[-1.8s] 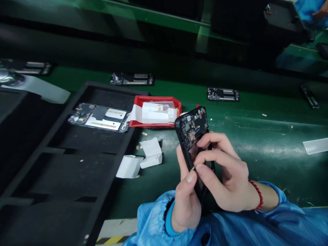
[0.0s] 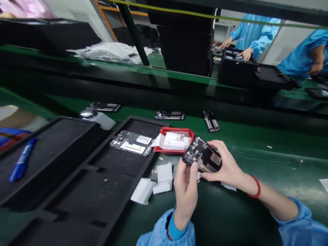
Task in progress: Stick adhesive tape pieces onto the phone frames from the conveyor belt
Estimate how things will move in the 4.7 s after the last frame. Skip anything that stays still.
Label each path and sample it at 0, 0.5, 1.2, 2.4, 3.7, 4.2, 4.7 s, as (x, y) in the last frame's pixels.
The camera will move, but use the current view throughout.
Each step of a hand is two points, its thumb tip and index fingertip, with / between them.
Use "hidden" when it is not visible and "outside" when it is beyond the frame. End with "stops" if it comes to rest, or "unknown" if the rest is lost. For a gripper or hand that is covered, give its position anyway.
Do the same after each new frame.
black phone frame: (203, 156) (199, 157) (193, 171) (183, 185) (195, 180) stops
left hand: (197, 162)/(195, 153) (195, 170)/(200, 165) (199, 170)/(205, 165) (187, 168)/(184, 155) (187, 177)/(173, 165) (189, 172)/(175, 162) (189, 170)/(177, 161)
right hand: (202, 173)/(206, 146) (201, 167)/(195, 166) (205, 163)/(204, 167) (185, 128)/(183, 130) (196, 172)/(196, 179) (196, 174)/(193, 176) (197, 171)/(198, 172)

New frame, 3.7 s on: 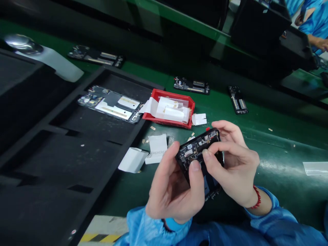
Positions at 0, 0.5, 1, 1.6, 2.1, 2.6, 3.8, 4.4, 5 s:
black phone frame: (202, 161) (201, 161) (202, 160) (185, 156) (183, 156) (203, 155) (212, 161) (211, 162) (212, 177)
small white tape backing sheet: (229, 163) (229, 163) (229, 163) (229, 163) (229, 158) (227, 163) (232, 168) (233, 168) (231, 166)
left hand: (191, 156)/(175, 142) (194, 150)/(177, 137) (195, 148)/(179, 136) (186, 147)/(164, 124) (185, 151)/(190, 147) (217, 161)/(215, 152) (221, 163)/(224, 163) (220, 164)/(223, 163) (219, 161)/(220, 164)
right hand: (203, 151)/(205, 161) (203, 154)/(203, 159) (205, 150)/(209, 153) (223, 145)/(221, 141) (229, 160)/(225, 158) (227, 166)/(225, 163) (229, 158)/(226, 162) (229, 162)/(226, 164) (231, 158)/(229, 163)

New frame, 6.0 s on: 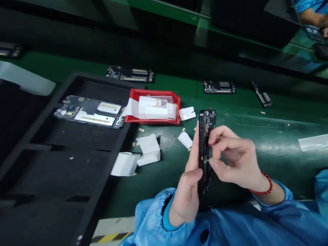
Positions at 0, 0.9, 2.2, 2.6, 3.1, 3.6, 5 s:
black phone frame: (207, 149) (204, 144) (197, 150) (202, 136) (226, 65) (227, 84) (227, 84)
left hand: (197, 158)/(206, 129) (199, 155)/(195, 127) unknown
right hand: (205, 163)/(214, 166) (200, 164)/(209, 167) (205, 160)/(193, 163) (195, 164)/(198, 161) (209, 92)/(206, 88) unknown

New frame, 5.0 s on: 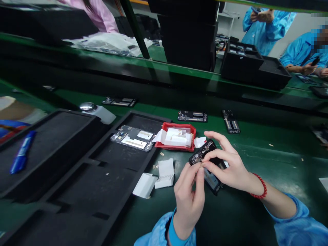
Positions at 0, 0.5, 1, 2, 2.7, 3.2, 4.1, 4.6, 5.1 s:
black phone frame: (209, 166) (210, 184) (197, 188) (203, 184) (203, 181) (204, 181) (246, 120) (259, 129) (259, 129)
black phone frame: (193, 116) (193, 116) (193, 116) (193, 116) (193, 116) (193, 116) (193, 116) (213, 116) (203, 159)
left hand: (199, 169)/(207, 167) (195, 175)/(193, 164) (190, 171)/(181, 156) (192, 176)/(182, 163) (196, 171)/(184, 160) (197, 170)/(186, 160) (188, 158)/(183, 149) (191, 156)/(189, 149) (196, 164)/(188, 155)
right hand: (204, 162)/(204, 164) (181, 130)/(182, 132) (201, 152)/(200, 155) (202, 173)/(204, 179) (203, 172)/(202, 176) (202, 168)/(207, 169) (239, 118)/(239, 115) (212, 120)/(212, 113) (200, 156)/(201, 154)

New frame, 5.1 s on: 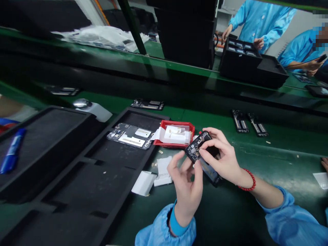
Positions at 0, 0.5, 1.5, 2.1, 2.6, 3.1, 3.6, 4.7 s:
black phone frame: (204, 156) (202, 158) (201, 179) (194, 168) (202, 173) (202, 172) (201, 172) (204, 167)
left hand: (196, 161)/(188, 152) (195, 163)/(197, 162) (202, 159)/(200, 146) (192, 159)/(182, 146) (195, 167)/(181, 152) (194, 167)/(181, 155) (195, 166)/(181, 154) (204, 163)/(187, 142)
right hand: (200, 153)/(201, 152) (196, 157)/(194, 156) (179, 126)/(180, 128) (202, 143)/(204, 146) (202, 166)/(204, 170) (203, 164)/(203, 168) (202, 164)/(201, 169) (202, 153)/(210, 153)

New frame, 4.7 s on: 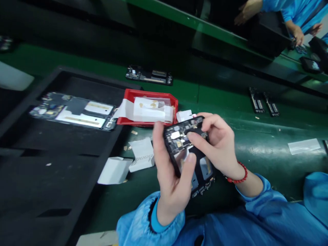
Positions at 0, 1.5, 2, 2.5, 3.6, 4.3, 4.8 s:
black phone frame: (191, 154) (188, 151) (189, 149) (195, 149) (192, 156) (200, 153) (205, 143)
left hand: (189, 149)/(161, 121) (197, 149)/(200, 147) (199, 150)/(202, 149) (202, 150)/(206, 150) (202, 152)/(203, 154) (192, 141)/(201, 139) (209, 162)/(226, 144)
right hand: (187, 136)/(199, 135) (213, 148)/(214, 150) (214, 150)/(213, 150) (216, 149)/(214, 152) (207, 157)/(210, 156) (198, 157)/(202, 160) (208, 155)/(214, 164)

